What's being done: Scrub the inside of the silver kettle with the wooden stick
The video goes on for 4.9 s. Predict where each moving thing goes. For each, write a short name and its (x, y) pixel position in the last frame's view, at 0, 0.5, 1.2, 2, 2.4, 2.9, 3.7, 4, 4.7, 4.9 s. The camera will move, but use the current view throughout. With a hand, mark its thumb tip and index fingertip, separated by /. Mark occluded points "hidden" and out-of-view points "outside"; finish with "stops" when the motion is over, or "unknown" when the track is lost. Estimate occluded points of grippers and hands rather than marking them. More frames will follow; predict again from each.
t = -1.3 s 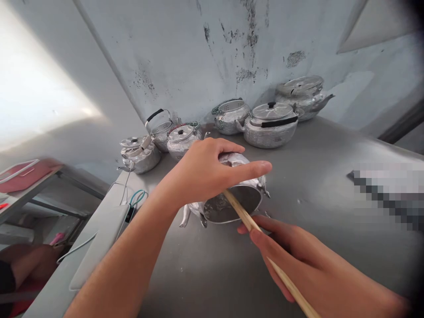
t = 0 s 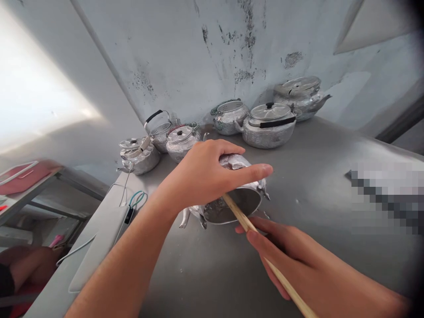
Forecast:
lidless silver kettle: (229, 194) (230, 194) (225, 187) (217, 183) (217, 183) (217, 183) (222, 199) (225, 199) (223, 191) (222, 190)
long wooden stick: (267, 255) (267, 255) (266, 249) hidden hidden hidden (269, 256) (273, 260) (276, 256) (273, 253)
left hand: (276, 168)/(250, 157) (277, 167)/(249, 156) (260, 155)/(239, 154) unknown

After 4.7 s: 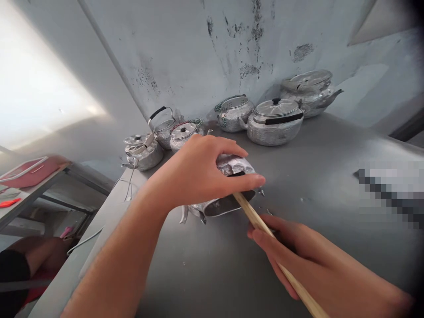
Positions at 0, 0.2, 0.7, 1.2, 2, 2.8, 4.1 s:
lidless silver kettle: (226, 189) (225, 187) (228, 185) (227, 184) (226, 183) (227, 181) (229, 181)
long wooden stick: (278, 254) (275, 251) (271, 251) (276, 249) stops
left hand: (269, 182)/(249, 164) (266, 183)/(249, 162) (266, 174)/(254, 156) (268, 177)/(247, 151) (267, 173)/(244, 150) (263, 166)/(239, 145) (265, 171)/(242, 146)
right hand: (245, 228)/(263, 263) (247, 229)/(261, 265) (246, 233)/(267, 275) (244, 225)/(260, 260) (244, 221)/(241, 242) (245, 220)/(241, 237) (246, 218)/(243, 237)

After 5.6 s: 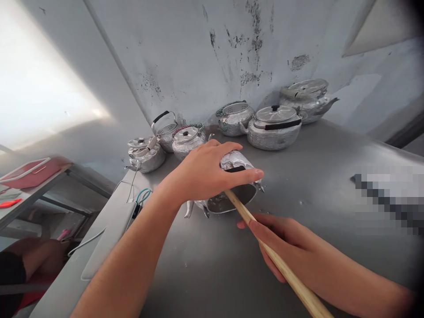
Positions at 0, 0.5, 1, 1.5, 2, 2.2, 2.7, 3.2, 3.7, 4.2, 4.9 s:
long wooden stick: (275, 254) (275, 253) (277, 251) (268, 247) (268, 247) (270, 248) (273, 251) (272, 249) (269, 248) (272, 249) (273, 249)
left hand: (265, 174)/(243, 150) (261, 172)/(242, 149) (259, 170)/(240, 149) (252, 169)/(239, 149) (256, 171)/(241, 149) (258, 171)/(242, 149) stops
right hand: (242, 216)/(245, 242) (243, 217)/(247, 240) (233, 208)/(251, 237) (235, 212)/(241, 236) (237, 214)/(249, 243) (237, 215)/(247, 242) (238, 214)/(251, 245) (239, 216)/(254, 247) (239, 219)/(255, 248) (242, 216)/(251, 244) (240, 217)/(255, 246)

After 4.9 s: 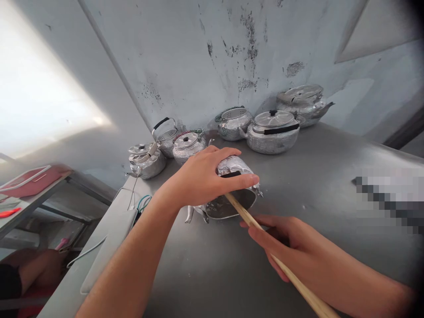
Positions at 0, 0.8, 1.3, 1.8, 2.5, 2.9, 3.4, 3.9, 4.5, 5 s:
left hand: (261, 179)/(243, 155) (261, 179)/(243, 155) (261, 178)/(243, 155) (260, 177)/(242, 155) (259, 176)/(243, 163) stops
right hand: (242, 224)/(260, 254) (243, 226)/(253, 251) (243, 225)/(256, 252) (242, 220)/(258, 251) (241, 235)/(256, 254) (244, 230)/(253, 253) (243, 232)/(258, 256) (241, 231)/(256, 255) (243, 230)/(259, 257) (241, 233)/(253, 254)

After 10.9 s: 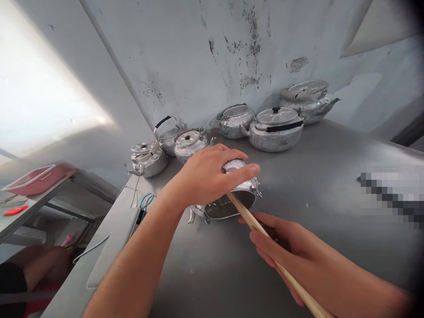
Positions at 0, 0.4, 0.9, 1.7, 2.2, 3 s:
right hand: (245, 230)/(262, 252) (244, 231)/(254, 252) (244, 237)/(252, 254) (243, 237)/(253, 256) (243, 233)/(256, 255) (243, 229)/(255, 251)

